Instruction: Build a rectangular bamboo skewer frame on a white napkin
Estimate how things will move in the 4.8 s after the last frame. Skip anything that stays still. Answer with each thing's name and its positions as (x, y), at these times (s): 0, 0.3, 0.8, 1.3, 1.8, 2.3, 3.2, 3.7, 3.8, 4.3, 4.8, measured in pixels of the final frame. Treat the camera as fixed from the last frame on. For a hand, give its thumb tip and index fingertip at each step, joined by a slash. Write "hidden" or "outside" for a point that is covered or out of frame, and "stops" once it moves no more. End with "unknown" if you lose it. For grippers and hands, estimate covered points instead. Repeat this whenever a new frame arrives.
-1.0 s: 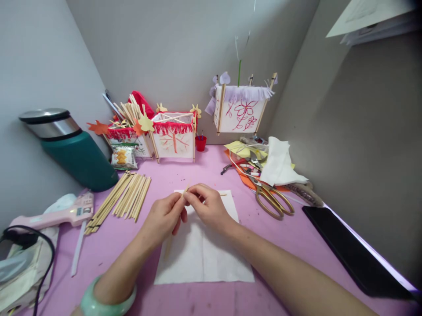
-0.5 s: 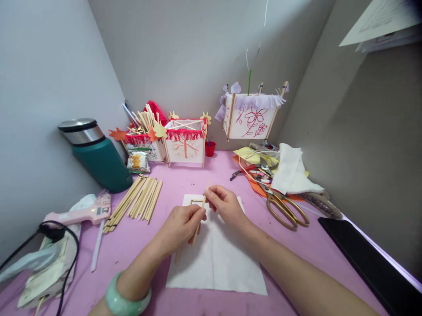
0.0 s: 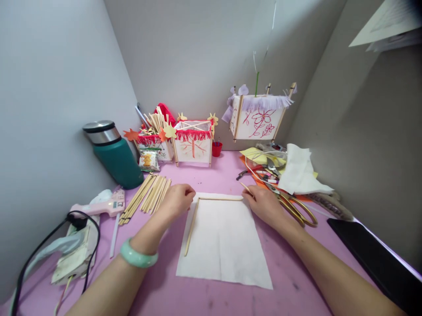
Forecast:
bamboo skewer: (192, 227) (192, 227) (192, 227) (192, 227) (192, 227) (192, 227) (192, 227) (193, 227) (193, 228) (195, 221) (199, 219)
bamboo skewer: (253, 195) (250, 196) (247, 197) (247, 197) (266, 203) (254, 196) (251, 196) (252, 197) (252, 197) (185, 252) (194, 244)
left hand: (192, 194)/(195, 199) (195, 195)/(199, 195) (196, 197)/(199, 197) (196, 196)/(199, 197) (196, 200)/(191, 207) (196, 213)/(187, 223) (195, 216)/(189, 224) (197, 216)/(189, 225) (197, 215)/(187, 224) (183, 230)/(184, 234) (185, 231)/(185, 231)
right hand: (244, 194)/(246, 198) (246, 197)/(244, 200) (243, 197)/(242, 201) (242, 197)/(241, 201) (257, 185)/(253, 194) (246, 198)/(247, 203) (246, 198)/(248, 202) (246, 198)/(248, 202) (247, 197)/(248, 201) (191, 249)/(190, 252) (193, 248)/(198, 247)

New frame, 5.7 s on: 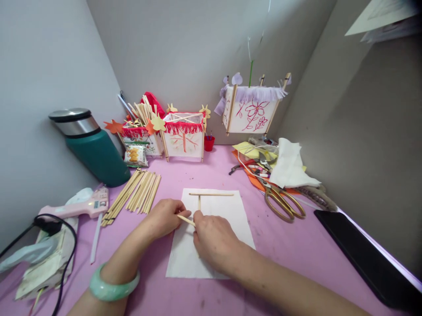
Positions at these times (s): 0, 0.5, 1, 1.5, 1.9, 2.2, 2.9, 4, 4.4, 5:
bamboo skewer: (200, 209) (206, 211) (206, 226) (206, 226) (194, 229) (185, 228) stops
bamboo skewer: (191, 222) (196, 220) (199, 220) (197, 219) (192, 224) (223, 181) (218, 194) stops
left hand: (191, 211)/(186, 221) (193, 213)/(188, 223) (187, 216)/(190, 222) (193, 218)/(194, 225) (197, 212)/(197, 216) (187, 212)/(188, 210) (185, 211)/(189, 210) (184, 210)/(184, 212) stops
right hand: (200, 233)/(197, 225) (204, 233)/(200, 224) (206, 230)/(203, 224) (209, 229)/(202, 224) (196, 230)/(191, 223) (217, 188)/(217, 189) (215, 194)/(214, 196) stops

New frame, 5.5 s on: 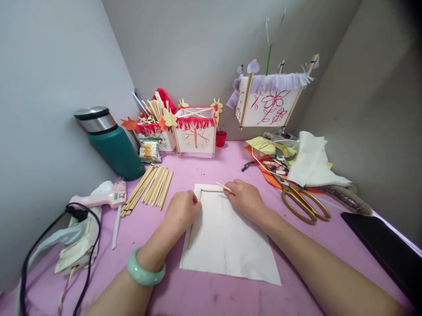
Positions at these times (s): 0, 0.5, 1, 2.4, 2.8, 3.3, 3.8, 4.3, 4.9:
bamboo skewer: (221, 191) (221, 192) (221, 192) (238, 192) stops
bamboo skewer: (229, 190) (230, 190) (230, 189) (214, 200) (228, 230) (259, 225) stops
left hand: (196, 203)/(197, 204) (197, 203)/(199, 204) (198, 203)/(199, 203) (205, 187)/(211, 186) (207, 191)/(214, 192) (204, 198)/(208, 195) (220, 179)/(223, 178) (232, 190)/(235, 191) (231, 190)/(236, 193)
right hand: (227, 190)/(227, 192) (227, 191)/(226, 192) (227, 191)/(227, 192) (209, 201)/(211, 208) (221, 212)/(223, 218) (257, 209)/(252, 207) stops

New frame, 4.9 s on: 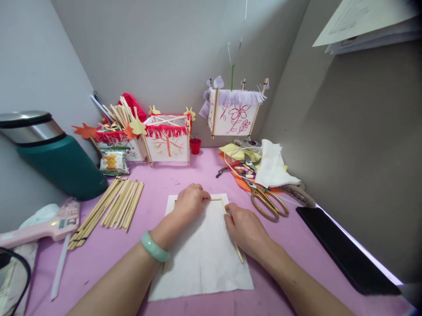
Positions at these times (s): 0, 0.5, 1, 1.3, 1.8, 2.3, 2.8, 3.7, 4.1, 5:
left hand: (206, 198)/(211, 201) (206, 198)/(211, 200) (205, 199)/(211, 200) (205, 196)/(210, 193) (224, 289)/(235, 279) (226, 305)/(236, 284) (225, 303)/(235, 283) (147, 237)/(154, 233) (119, 224)/(127, 220) (165, 266)/(170, 259)
right hand: (229, 215)/(226, 212) (228, 215)/(227, 215) (228, 215)/(226, 213) (230, 212)/(229, 208) (236, 232)/(243, 243) (238, 244)/(241, 254) (235, 243)/(239, 255) (234, 220)/(242, 231) (232, 201)/(236, 208) (230, 222)/(227, 206)

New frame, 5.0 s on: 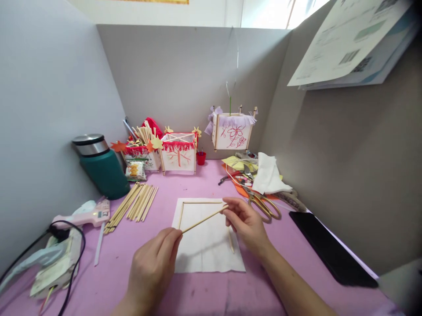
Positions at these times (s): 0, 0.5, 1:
bamboo skewer: (204, 219) (202, 220) (194, 234)
right hand: (225, 211)/(223, 200) (227, 212)/(225, 208) (213, 234)/(209, 235)

